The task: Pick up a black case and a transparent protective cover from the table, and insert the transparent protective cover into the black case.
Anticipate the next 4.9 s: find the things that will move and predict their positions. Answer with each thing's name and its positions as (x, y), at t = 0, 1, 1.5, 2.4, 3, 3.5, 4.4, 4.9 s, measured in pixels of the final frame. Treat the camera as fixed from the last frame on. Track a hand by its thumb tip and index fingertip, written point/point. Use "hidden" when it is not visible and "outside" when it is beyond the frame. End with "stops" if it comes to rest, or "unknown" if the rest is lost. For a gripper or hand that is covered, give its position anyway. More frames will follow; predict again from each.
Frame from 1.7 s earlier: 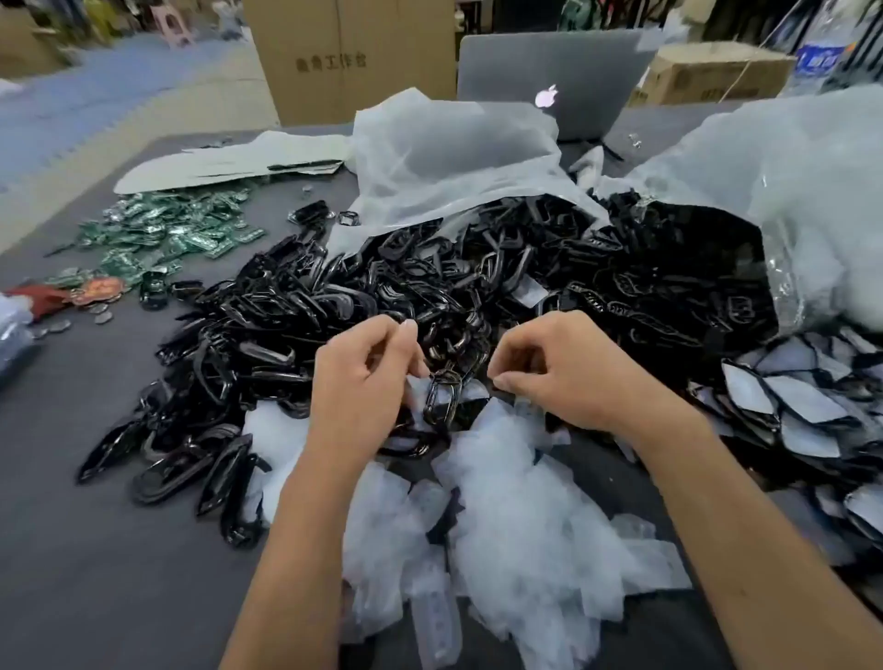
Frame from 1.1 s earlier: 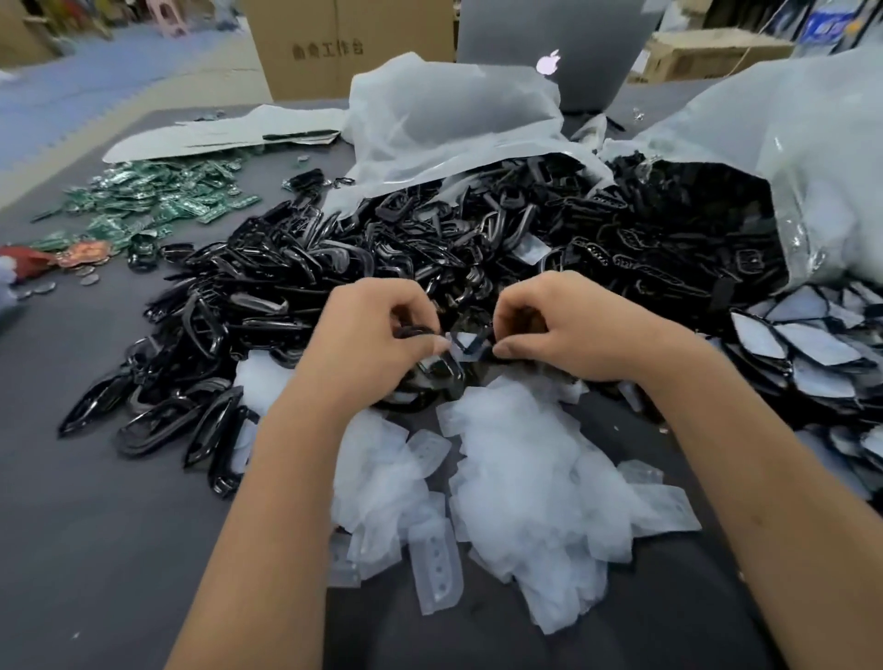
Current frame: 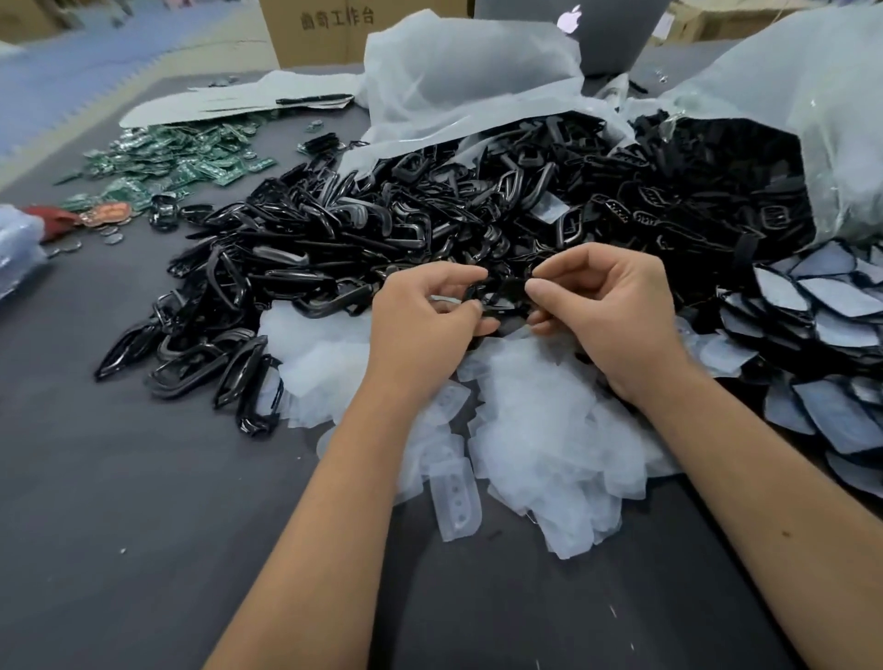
black plastic case: (472, 300) (466, 295) (481, 297) (487, 285) (438, 260) (447, 265) (473, 300) (474, 277)
transparent protective cover: hidden hidden hidden hidden hidden (485, 304) (535, 257) (514, 272)
left hand: (466, 308)/(484, 277) (459, 312)/(481, 272) (467, 316)/(488, 280) (484, 295)/(473, 283) (434, 268)/(424, 256) (446, 272)/(450, 247) (467, 304)/(480, 283) (481, 282)/(487, 257)
right hand: (529, 286)/(535, 281) (531, 277)/(528, 250) (514, 295)/(524, 280) (499, 282)/(515, 276) (465, 321)/(474, 329) (511, 284)/(510, 278) (553, 256)/(561, 252) (531, 267)/(544, 267)

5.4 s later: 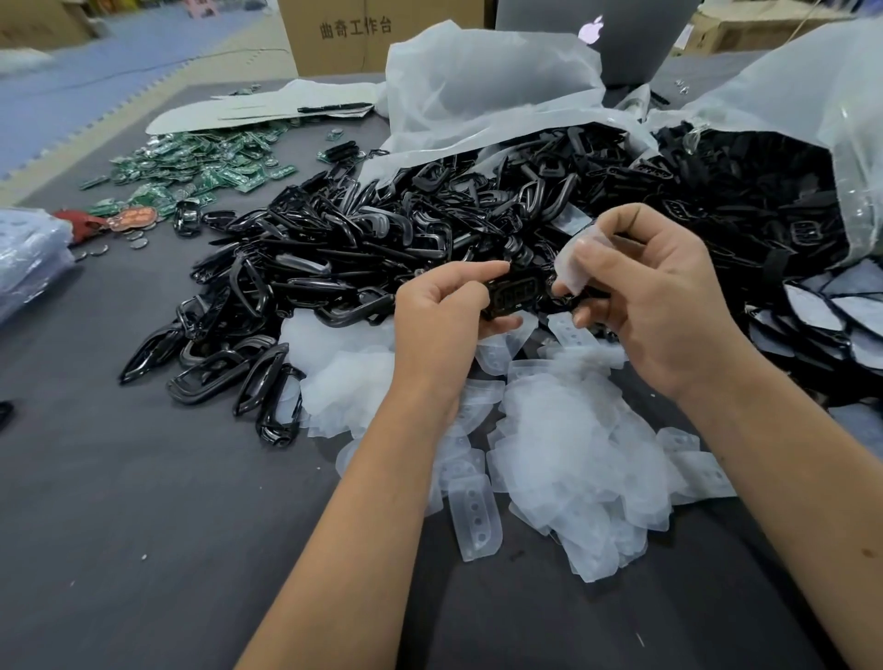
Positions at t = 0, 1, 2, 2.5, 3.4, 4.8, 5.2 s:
transparent protective cover: (579, 258) (525, 303) (522, 302) (517, 302) (522, 305) (525, 306) (517, 306)
left hand: (475, 302)/(507, 272) (481, 301)/(520, 282) (521, 302)/(528, 281) (512, 301)/(523, 280) (514, 302)/(522, 288) (512, 302)/(523, 284) (507, 309)/(515, 285)
right hand: (575, 249)/(590, 253) (527, 290)/(545, 292) (529, 276)/(547, 294) (523, 278)/(559, 295) (539, 289)/(532, 289) (537, 295)/(538, 295) (538, 290)/(534, 286)

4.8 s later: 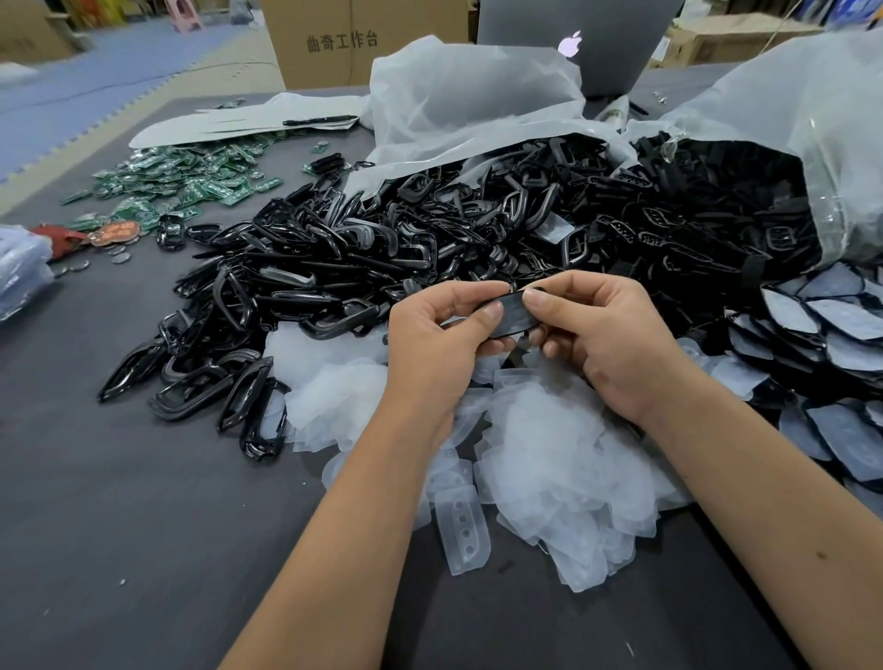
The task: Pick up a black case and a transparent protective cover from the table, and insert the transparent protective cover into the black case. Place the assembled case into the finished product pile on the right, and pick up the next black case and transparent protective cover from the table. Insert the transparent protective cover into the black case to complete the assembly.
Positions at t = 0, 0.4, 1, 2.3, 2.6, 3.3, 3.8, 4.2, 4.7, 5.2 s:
black plastic case: (508, 315) (501, 314) (496, 284) (531, 294) (770, 280) hidden hidden hidden hidden hidden
black plastic case: hidden hidden hidden hidden hidden hidden hidden hidden (483, 330) (459, 285)
left hand: (496, 311)/(507, 293) (492, 318)/(499, 294) (477, 276)/(493, 278) (511, 287)/(525, 285) (743, 284)/(753, 289) (569, 318)/(577, 321) (500, 308)/(502, 278) (514, 321)/(490, 334) (460, 331)/(499, 313) (452, 285)/(453, 283)
right hand: (521, 303)/(522, 304) (522, 299)/(518, 294) (522, 289)/(514, 293) (571, 315)/(548, 270) (840, 274)/(736, 259) (665, 285)/(607, 272) (587, 286)/(573, 272) (553, 250)/(554, 272) (547, 277)/(538, 261) (538, 279)/(552, 281)

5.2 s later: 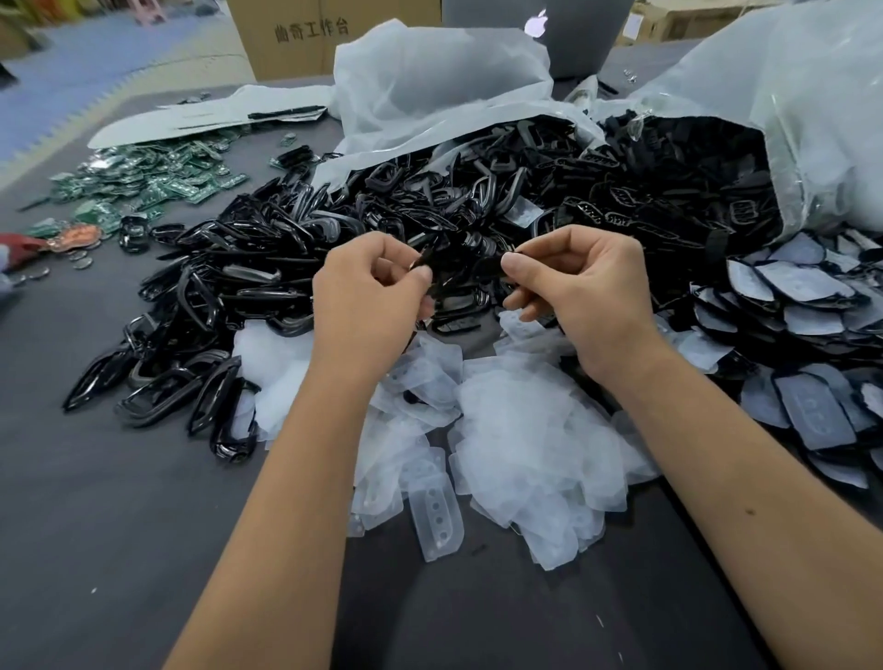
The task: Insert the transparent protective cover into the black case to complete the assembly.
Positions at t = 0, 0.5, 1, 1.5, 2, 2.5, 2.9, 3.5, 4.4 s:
black plastic case: (426, 273) (468, 269) (455, 282) (471, 280) (465, 281) (456, 280) (461, 282) (466, 277) (475, 268)
left hand: (419, 274)/(419, 272) (449, 278)/(460, 258) (417, 286)/(435, 252) (441, 298)/(458, 267) (443, 298)/(456, 268) (434, 296)/(449, 263) (432, 304)/(454, 264) (460, 292)/(458, 268) (467, 287)/(462, 272)
right hand: (504, 264)/(518, 264) (506, 250)/(520, 252) (502, 272)/(519, 262) (486, 276)/(510, 259) (513, 261)/(540, 273) (507, 256)/(502, 247) (486, 272)/(491, 269) (476, 273)/(506, 269) (486, 271)/(493, 270)

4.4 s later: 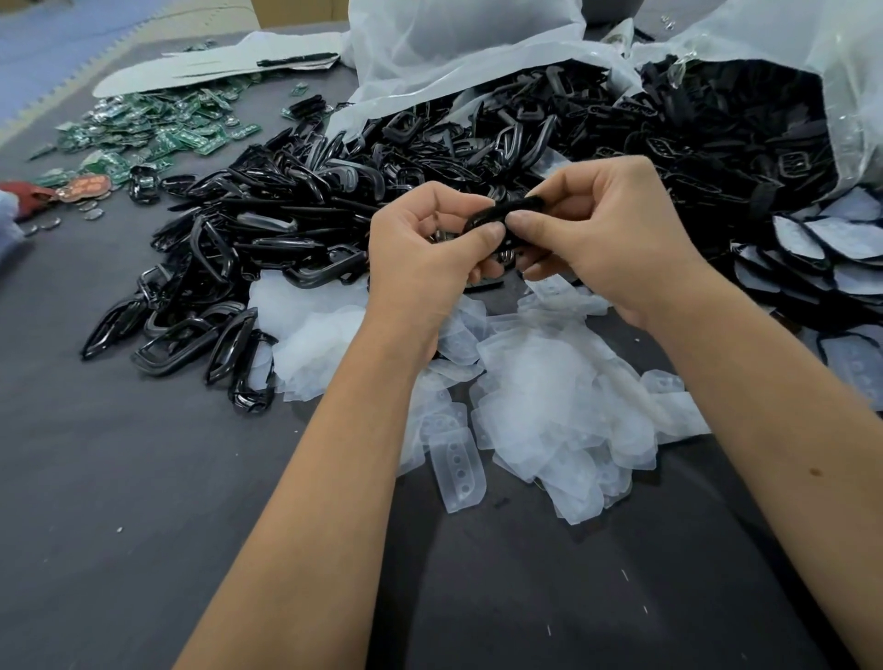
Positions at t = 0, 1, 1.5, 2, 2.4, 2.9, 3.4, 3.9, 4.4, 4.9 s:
black plastic case: (502, 218) (440, 209) (443, 208) (440, 199) (455, 197) (441, 204) (418, 192) (420, 194) (477, 206) (492, 217)
transparent protective cover: hidden hidden hidden (501, 257) (487, 259) (494, 230) (500, 220) (478, 259) (521, 193) (501, 185)
left hand: (493, 239)/(488, 222) (437, 220)/(426, 208) (439, 222)/(427, 207) (432, 212)/(420, 200) (448, 212)/(434, 194) (435, 217)/(422, 200) (413, 207)/(405, 181) (417, 206)/(407, 183) (470, 225)/(472, 192) (484, 237)/(491, 203)
right hand: (513, 222)/(521, 222) (498, 240)/(507, 220) (526, 315)/(527, 308) (500, 221)/(513, 232) (511, 247)/(506, 247) (520, 222)/(521, 216) (539, 223)/(537, 197) (478, 245)/(499, 290) (527, 208)/(530, 201) (520, 191)/(522, 197)

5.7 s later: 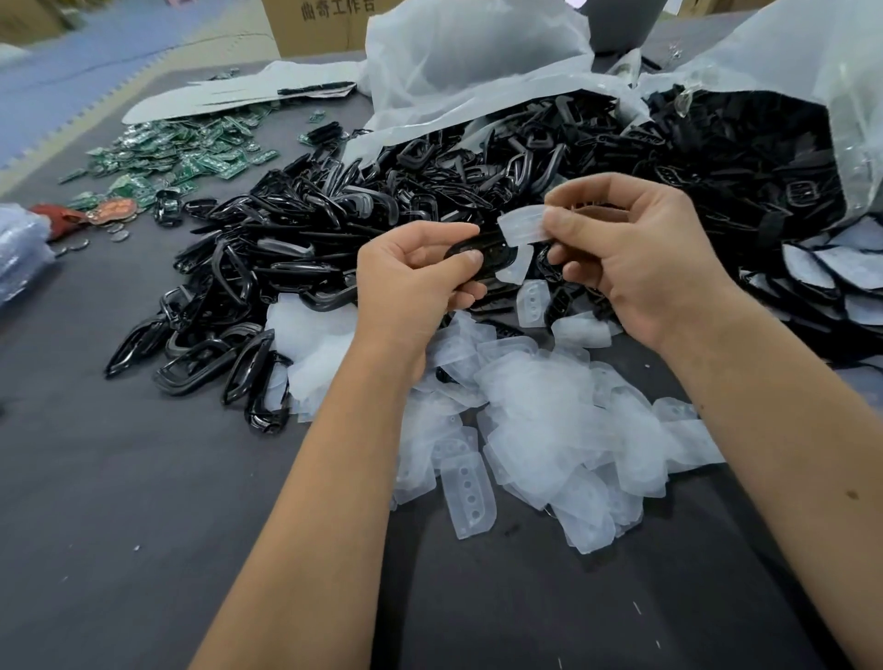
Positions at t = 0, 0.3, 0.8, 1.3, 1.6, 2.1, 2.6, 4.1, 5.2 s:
black plastic case: (483, 251) (475, 246) (491, 252) (492, 252) (495, 252) (496, 250) (500, 250) (510, 226) (507, 247)
transparent protective cover: (524, 225) (509, 235) (496, 253) (497, 250) (498, 250) (498, 250) (501, 250) hidden (507, 246)
left hand: (475, 264)/(475, 237) (474, 259)/(473, 230) (451, 267)/(487, 226) (463, 261)/(494, 229) (482, 257)/(492, 228) (485, 255)/(491, 229) (495, 255)/(497, 231) (478, 233)/(492, 233) (463, 254)/(487, 240)
right hand: (545, 217)/(550, 202) (529, 227)/(536, 226) (515, 235)/(529, 245) (517, 229)/(533, 245) (517, 229)/(533, 243) (512, 229)/(541, 243) (517, 233)/(523, 248) (523, 210)/(514, 230) (553, 235)/(532, 233)

